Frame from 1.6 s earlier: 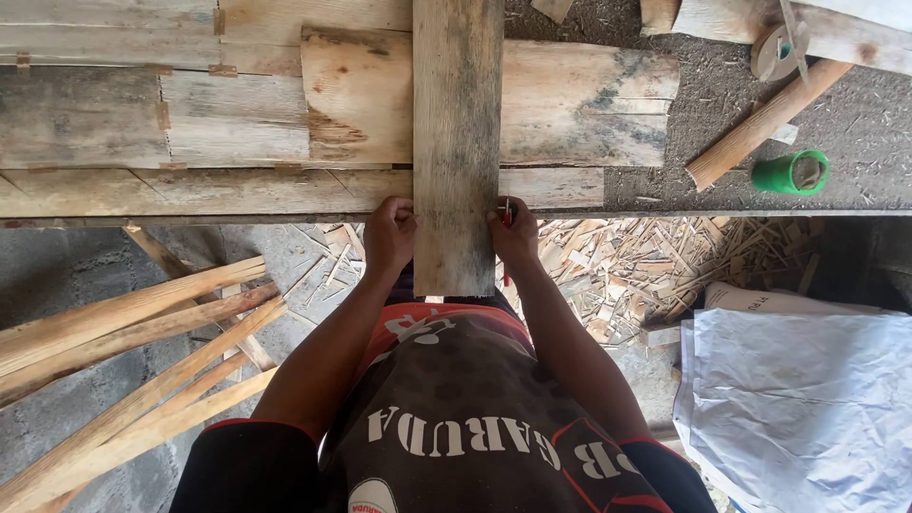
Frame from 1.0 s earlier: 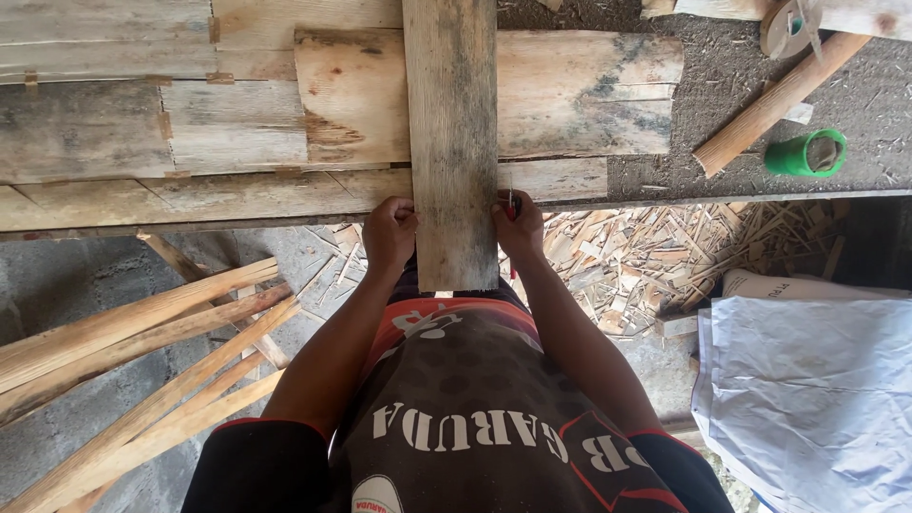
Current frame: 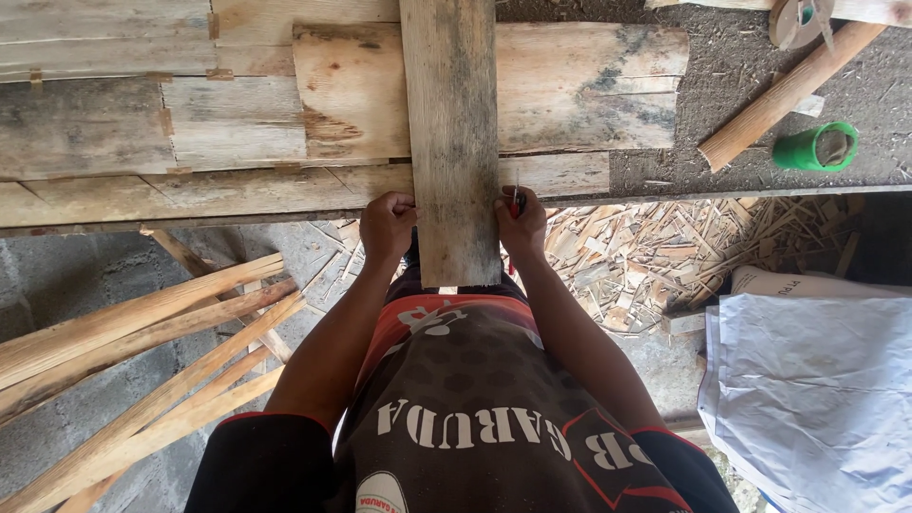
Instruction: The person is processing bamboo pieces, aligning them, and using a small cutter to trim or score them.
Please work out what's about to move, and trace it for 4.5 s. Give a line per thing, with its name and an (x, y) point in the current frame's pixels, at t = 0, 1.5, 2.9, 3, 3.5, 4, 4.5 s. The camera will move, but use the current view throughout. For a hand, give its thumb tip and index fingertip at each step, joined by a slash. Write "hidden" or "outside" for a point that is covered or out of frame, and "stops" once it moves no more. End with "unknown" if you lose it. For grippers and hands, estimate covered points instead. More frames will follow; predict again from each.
left hand: (419, 210)/(411, 204) (454, 147)/(446, 120) (469, 122)/(477, 65) (470, 125)/(476, 66) (471, 127)/(476, 67) (475, 138)/(475, 66) (475, 136)/(475, 63)

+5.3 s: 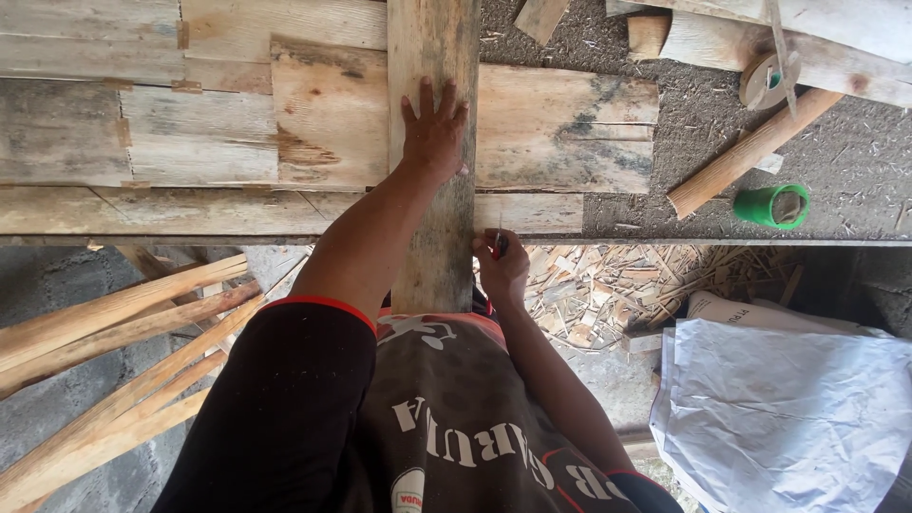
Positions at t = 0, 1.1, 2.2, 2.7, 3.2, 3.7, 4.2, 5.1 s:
long grey wooden plank: (433, 157) (432, 154) (434, 167) (433, 174) (435, 177) (435, 175) (438, 167) (433, 159)
red utility cutter: (499, 244) (488, 113) (482, 117) (480, 143) (478, 174) (479, 201) (480, 218) (481, 91)
left hand: (462, 173)/(465, 103) (460, 180)/(464, 99) (457, 150)/(465, 97) (455, 174)/(465, 95) stops
right hand: (479, 241)/(486, 233) (494, 135)/(493, 106) (489, 126)/(477, 112) (489, 155)/(479, 138) (486, 186)/(481, 167) (486, 216)/(482, 193) (487, 242)/(486, 213) (488, 100)/(478, 87)

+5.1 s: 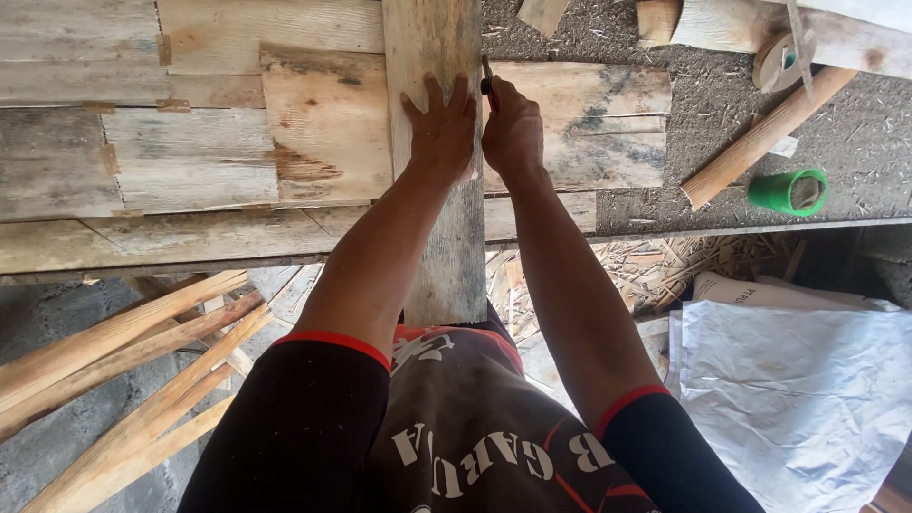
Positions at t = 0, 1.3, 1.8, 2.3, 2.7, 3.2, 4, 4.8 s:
long grey wooden plank: (439, 161) (440, 174) (439, 168) (439, 163) (440, 164) (438, 168) (439, 172) (443, 180)
red utility cutter: (489, 90) (492, 190) (490, 223) (500, 215) (500, 95) (489, 95) (492, 164) (492, 217)
right hand: (496, 99)/(485, 85) (503, 204)/(492, 184) (500, 238)/(494, 216) (511, 224)/(505, 204) (505, 108)/(501, 90) (497, 107)/(488, 98) (502, 178)/(491, 160) (499, 226)/(491, 211)

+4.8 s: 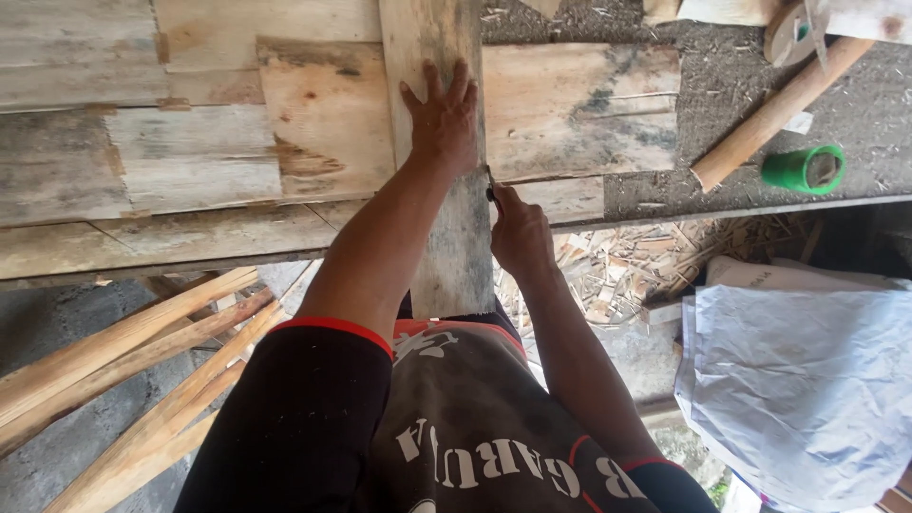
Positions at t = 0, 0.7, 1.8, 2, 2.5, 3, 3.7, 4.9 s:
long grey wooden plank: (442, 158) (440, 152) (437, 145) (436, 141) (437, 140) (436, 139) (441, 135) (438, 131)
red utility cutter: (493, 194) (496, 216) (485, 86) (487, 99) (490, 148) (490, 203) (512, 109) (488, 137)
left hand: (460, 145)/(468, 74) (466, 151)/(470, 78) (467, 167)/(466, 80) (467, 167)/(466, 80) (464, 165)/(467, 75) (459, 154)/(469, 73) (467, 157)/(469, 72) (466, 163)/(466, 73)
right hand: (500, 203)/(492, 188) (505, 222)/(502, 204) (494, 94)/(484, 81) (498, 111)/(485, 94) (499, 161)/(489, 145) (501, 211)/(494, 193) (515, 123)/(508, 106) (496, 147)/(488, 135)

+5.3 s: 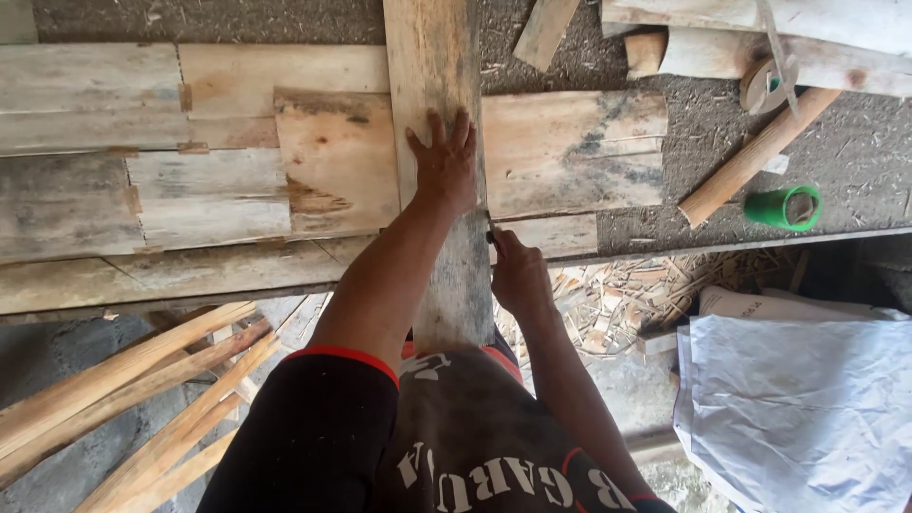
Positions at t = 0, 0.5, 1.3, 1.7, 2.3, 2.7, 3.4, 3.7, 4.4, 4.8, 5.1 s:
long grey wooden plank: (442, 174) (445, 167) (439, 161) (441, 165) (458, 179) (492, 224) (816, 267) outside outside outside outside
red utility cutter: (493, 237) (498, 137) (488, 137) (491, 189) (507, 273) (540, 277) (739, 358) (761, 210) (763, 41) (743, 81) (742, 86)
left hand: (460, 184)/(471, 116) (464, 194)/(468, 122) (473, 201)/(470, 121) (466, 205)/(468, 122) (475, 199)/(465, 119) (460, 192)/(417, 140) (400, 296)/(366, 272) (424, 302)/(399, 280) (430, 314)/(404, 297) (437, 305)/(413, 288) (437, 305)/(414, 288)
right hand: (501, 244)/(496, 228) (503, 152)/(496, 136) (498, 152)/(487, 133) (498, 201)/(497, 185) (496, 291)/(504, 293) (517, 302)/(519, 287) (702, 357)/(702, 335) (734, 191)/(741, 189) (760, 9)/(755, 8) (721, 100)/(734, 96) (728, 113)/(757, 96)

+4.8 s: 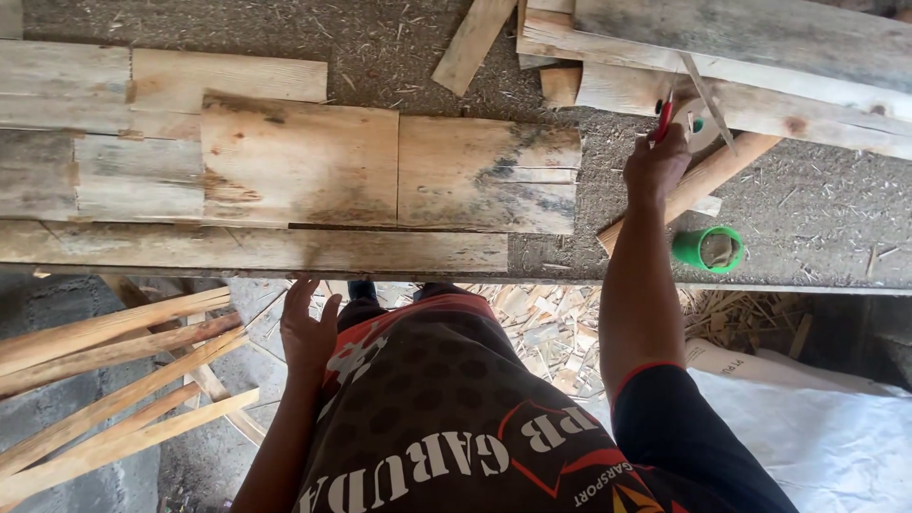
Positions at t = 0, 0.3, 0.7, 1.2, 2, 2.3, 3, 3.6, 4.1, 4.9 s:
red utility cutter: (664, 118) (675, 125) (673, 129) (638, 151) (598, 173) (597, 175) (712, 153) (671, 164) (524, 205) (423, 190)
tan bamboo sheet with brown stain: (301, 161) (301, 161) (301, 161) (301, 161) (312, 171) (311, 175) (290, 172) (285, 147) (323, 179) (335, 191)
bamboo sheet with dark mould stains: (487, 174) (487, 174) (487, 174) (487, 174) (487, 174) (477, 195) (583, 90) (606, 58) stops
roll of brown tape: (695, 128) (697, 129) (696, 122) (655, 152) (645, 178) stops
left hand: (337, 298)/(318, 279) (338, 298)/(319, 279) (321, 294)/(300, 276) (269, 252)/(260, 246) (243, 225)/(251, 229) (249, 226)/(252, 230) (212, 205)/(212, 208) (180, 86)/(182, 95) (356, 112)/(356, 115) (408, 216)/(410, 170)
right hand: (646, 136)/(657, 132) (662, 150)/(688, 135) (669, 138)/(689, 134) (632, 163)/(653, 168) (578, 191)/(591, 195) (572, 195)/(583, 198) (680, 152)/(684, 151) (650, 150)/(653, 148) (511, 213)/(512, 208) (432, 204)/(427, 182)

